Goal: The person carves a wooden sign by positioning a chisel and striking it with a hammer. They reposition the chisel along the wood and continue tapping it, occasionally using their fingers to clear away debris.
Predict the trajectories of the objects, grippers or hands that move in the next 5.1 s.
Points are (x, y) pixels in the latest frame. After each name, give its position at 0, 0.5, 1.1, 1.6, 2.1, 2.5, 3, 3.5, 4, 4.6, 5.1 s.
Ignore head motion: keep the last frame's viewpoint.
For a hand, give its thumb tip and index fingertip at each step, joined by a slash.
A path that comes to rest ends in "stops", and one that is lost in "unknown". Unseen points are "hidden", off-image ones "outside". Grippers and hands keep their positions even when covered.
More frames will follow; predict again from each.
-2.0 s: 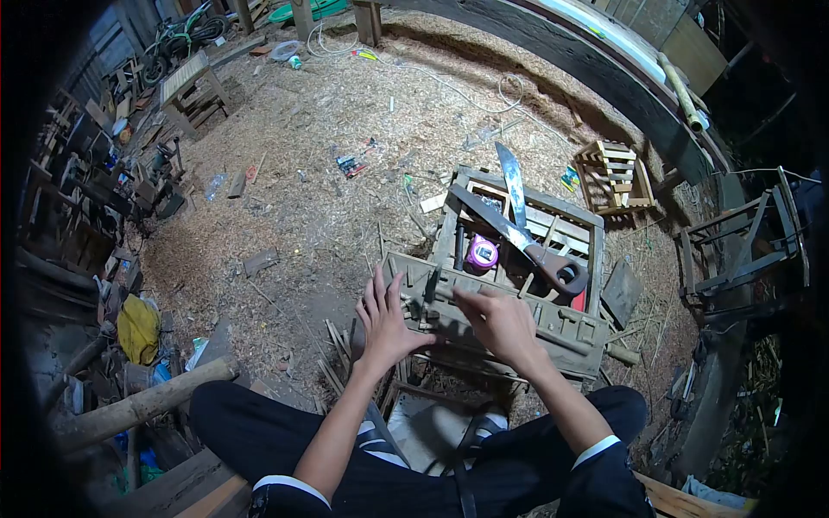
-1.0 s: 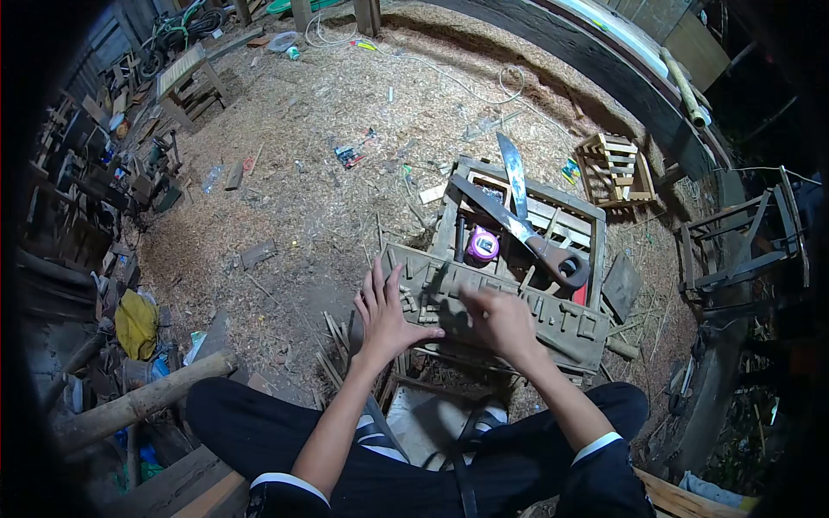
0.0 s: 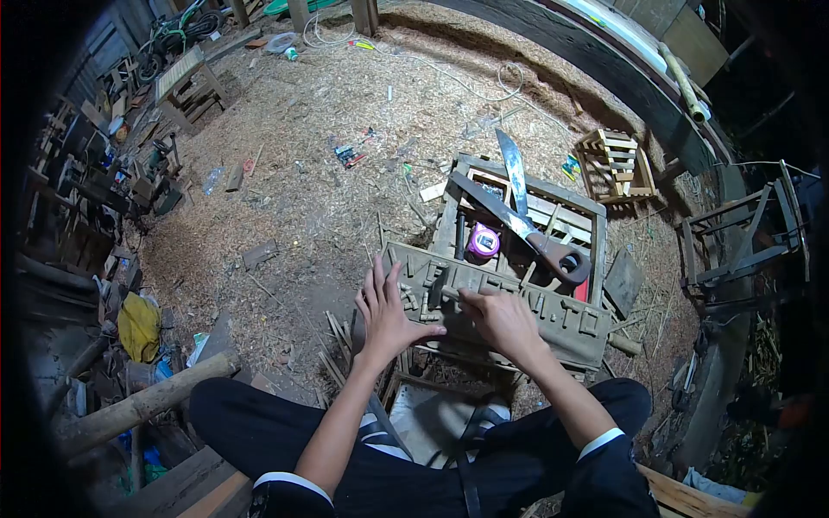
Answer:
wooden-handled hammer: (490, 307) (487, 307) (476, 337) (502, 332) (483, 341) (488, 339) (489, 329) (481, 330) stops
left hand: (439, 328)/(394, 258) (439, 328)/(393, 258) (433, 328)/(393, 258) (430, 317)/(399, 262) (434, 319)/(422, 277) (439, 314)/(434, 298) (440, 318)/(421, 276) (434, 320)/(401, 262) stops
right hand: (468, 304)/(464, 293) (468, 300)/(461, 287) (455, 335)/(444, 313) (486, 332)/(486, 296) (476, 346)/(471, 307) (478, 341)/(475, 307) (478, 329)/(473, 299) (469, 329)/(459, 303) stops

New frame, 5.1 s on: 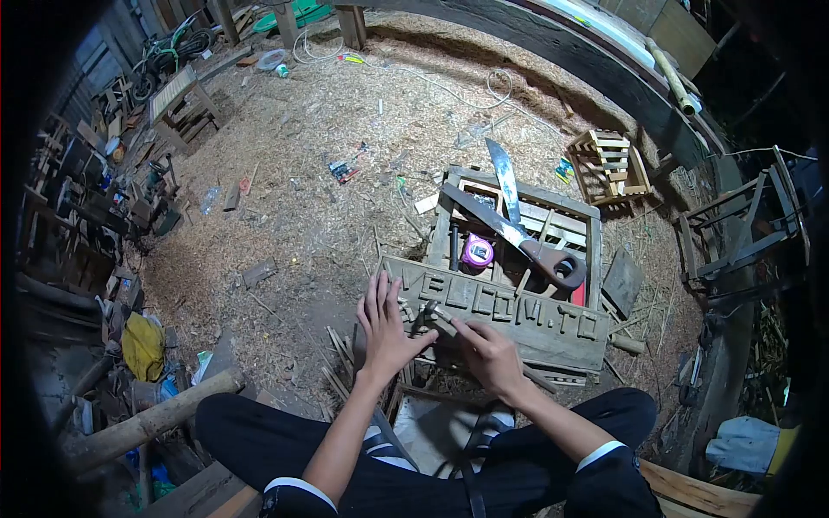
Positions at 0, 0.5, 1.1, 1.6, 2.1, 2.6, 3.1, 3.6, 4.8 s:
wooden-handled hammer: (474, 339) (480, 336) (478, 333) (476, 342) (488, 321) (490, 308) (484, 308) (486, 314) (513, 332)
right hand: (466, 339)/(454, 317) (468, 334)/(458, 305) (469, 339)/(451, 312) (470, 348)/(451, 317) (477, 326)/(461, 298) (482, 312)/(456, 291) (479, 310)/(450, 291) (478, 314)/(455, 296) (511, 335)/(504, 302)

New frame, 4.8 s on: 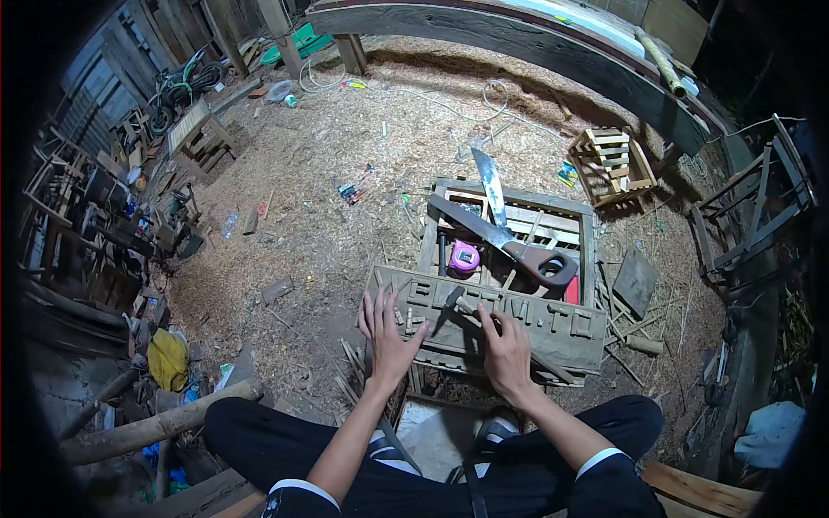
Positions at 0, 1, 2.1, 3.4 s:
left hand: (424, 323)/(393, 288) (422, 319)/(389, 282) (424, 321)/(414, 314) (427, 325)/(421, 316)
right hand: (494, 334)/(482, 301) (486, 321)/(479, 292) stops

